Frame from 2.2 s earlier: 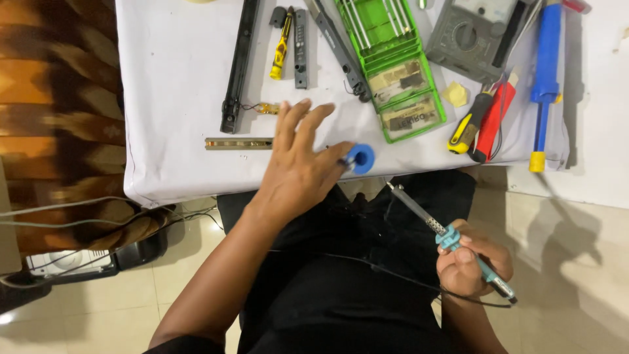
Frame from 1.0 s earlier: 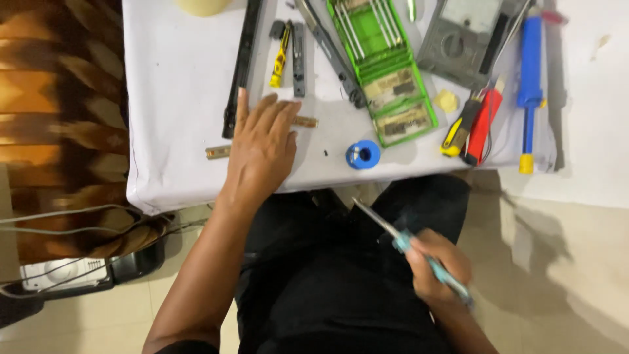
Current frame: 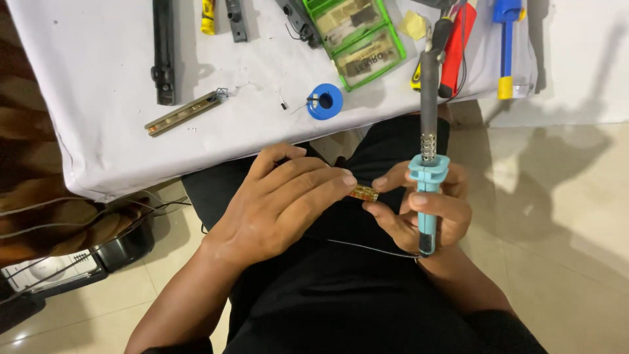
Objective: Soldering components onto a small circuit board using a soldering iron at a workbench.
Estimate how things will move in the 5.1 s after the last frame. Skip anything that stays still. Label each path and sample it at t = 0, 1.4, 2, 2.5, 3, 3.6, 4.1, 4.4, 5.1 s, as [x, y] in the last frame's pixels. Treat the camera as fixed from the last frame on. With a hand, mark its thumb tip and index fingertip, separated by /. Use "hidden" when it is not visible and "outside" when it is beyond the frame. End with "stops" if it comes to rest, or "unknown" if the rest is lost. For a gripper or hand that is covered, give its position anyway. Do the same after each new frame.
light blue soldering iron: [429, 162] hidden hidden [404, 254] [391, 257] stops
narrow yellow circuit board with wires: [356, 190] [157, 231] [77, 280] [109, 310] [106, 312] [81, 300] [74, 308] [73, 312] [69, 315]
left hand: [329, 195]/[346, 182] [215, 143]/[201, 105] [182, 152]/[175, 122] [216, 175]/[215, 166] [231, 176]/[226, 177] [231, 179]/[223, 175] [230, 181]/[219, 180] [231, 182]/[223, 182] [234, 185]/[225, 186]

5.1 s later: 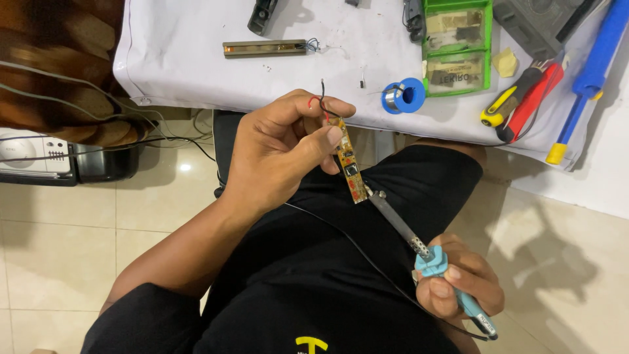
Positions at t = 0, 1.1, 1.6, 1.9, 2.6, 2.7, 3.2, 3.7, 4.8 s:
light blue soldering iron: [429, 260] [444, 259] [460, 256] [447, 272] [437, 268] [437, 267] [434, 264] stops
left hand: [338, 132]/[330, 130] [336, 132]/[330, 127] [331, 116]/[328, 123] [330, 129]/[326, 127] [328, 133]/[319, 120] [329, 132]/[319, 124] [328, 133]/[319, 120] stops
right hand: [445, 279]/[454, 273] [456, 276]/[467, 273] [472, 269]/[486, 261] [462, 294]/[474, 284] [453, 285]/[464, 279] [452, 284]/[462, 278] [451, 281]/[459, 276] [453, 279]/[464, 275] [455, 281]/[463, 270]

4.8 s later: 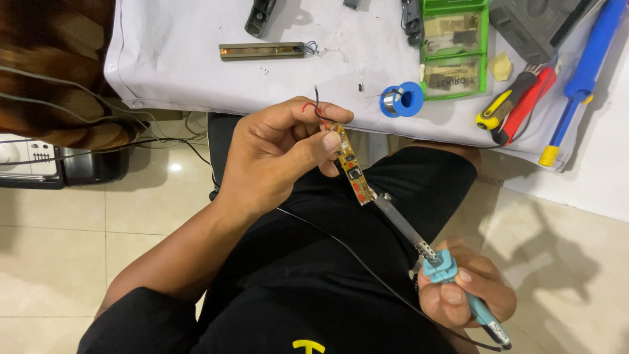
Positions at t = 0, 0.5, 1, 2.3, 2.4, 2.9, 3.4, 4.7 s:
light blue soldering iron: [438, 265] [441, 268] [443, 269] [448, 215] [447, 212] [451, 219] [444, 219] [428, 235]
narrow yellow circuit board with wires: [350, 165] [351, 164] [350, 162] [322, 139] [321, 126] [329, 90] [339, 91] [339, 91]
long brown metal strip: [261, 50] [261, 50] [261, 50] [261, 50] [261, 46] [276, 30] [275, 41] [275, 41]
left hand: [332, 142]/[324, 125] [332, 138]/[322, 130] [332, 136]/[324, 128] [290, 103]/[286, 68] [290, 92]/[277, 53] [294, 72]/[271, 57] [370, 186]/[397, 180] [363, 178]/[389, 168]
right hand: [456, 285]/[464, 275] [459, 289]/[469, 278] [462, 290]/[473, 280] [471, 220]/[462, 214] [471, 219]/[463, 213] [476, 228]/[467, 222] [467, 227]/[457, 222] [432, 254]/[446, 244]

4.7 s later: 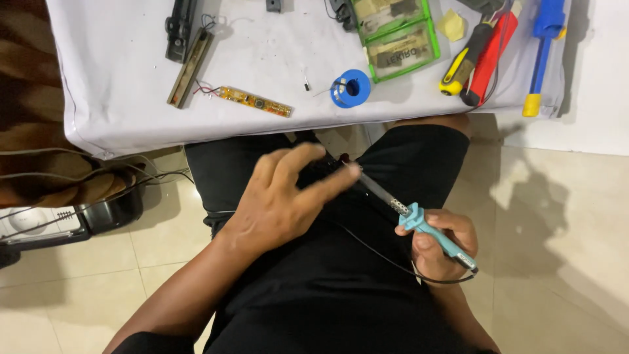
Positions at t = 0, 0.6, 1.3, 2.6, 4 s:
light blue soldering iron: [411, 217] [405, 221] [401, 229] [426, 234] [444, 213]
tiny black component with leads: [307, 87] [307, 87] [307, 87] [307, 87] [309, 101]
left hand: [317, 178]/[338, 163] [297, 170]/[329, 151] [279, 151]/[287, 134] [297, 125]/[274, 126] [305, 105]/[305, 100]
right hand: [419, 236]/[432, 223] [409, 240]/[421, 231] [405, 242]/[411, 245] [433, 238]/[437, 245] [457, 232]/[472, 222]

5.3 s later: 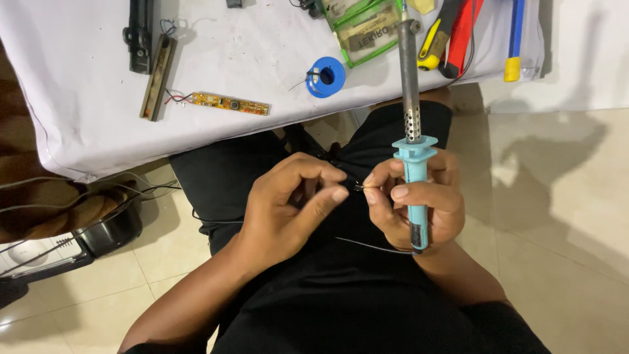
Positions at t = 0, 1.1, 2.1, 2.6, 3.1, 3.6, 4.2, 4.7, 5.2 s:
light blue soldering iron: [414, 143] [410, 162] [429, 166] [429, 161] [425, 156] [420, 157] [426, 137] [435, 151] [421, 193]
tiny black component with leads: [358, 187] [354, 195] [361, 190] [354, 185] [361, 201] [360, 194] [361, 177] [321, 142] [297, 122]
left hand: [343, 190]/[342, 184] [345, 194]/[343, 195] [352, 197]/[351, 191] [348, 194]/[349, 185] [356, 197]/[354, 190] [356, 191]/[350, 183] [352, 180]/[350, 174] [309, 142]/[309, 142] [282, 119]/[281, 130]
right hand: [369, 192]/[397, 195] [359, 212]/[373, 190] [364, 213]/[395, 216] [369, 213]/[407, 216] [367, 218]/[411, 212] [368, 210]/[400, 204] [366, 195]/[402, 189] [407, 208]/[420, 184] [442, 210]/[444, 191]

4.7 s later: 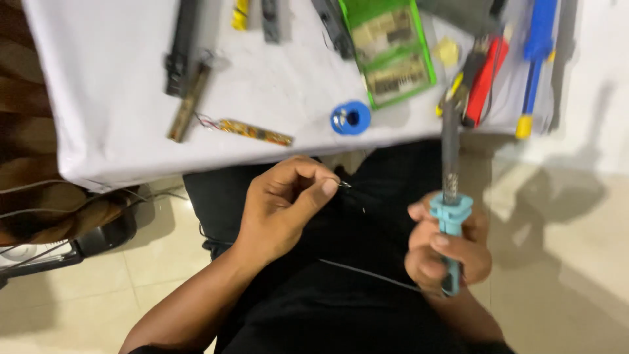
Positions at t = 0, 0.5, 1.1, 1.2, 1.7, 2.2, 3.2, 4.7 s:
light blue soldering iron: [450, 201] [433, 238] [419, 241] [419, 240] [419, 239] [438, 250] [441, 270] [439, 253]
tiny black component with leads: [345, 184] [325, 165] [333, 174] [332, 173] [333, 174] [324, 166] [336, 195] [336, 192]
left hand: [334, 184]/[334, 184] [312, 161]/[309, 171] [321, 167]/[319, 181] [323, 168]/[320, 181] [322, 169]/[319, 182] [313, 162]/[310, 173] [324, 189]/[319, 198] [324, 191]/[321, 198]
right hand: [419, 253]/[434, 230] [452, 257]/[456, 240] [441, 267]/[444, 253] [441, 267]/[443, 251] [441, 264]/[442, 249] [457, 279]/[457, 265] [462, 293]/[468, 281] [461, 277]/[466, 262]

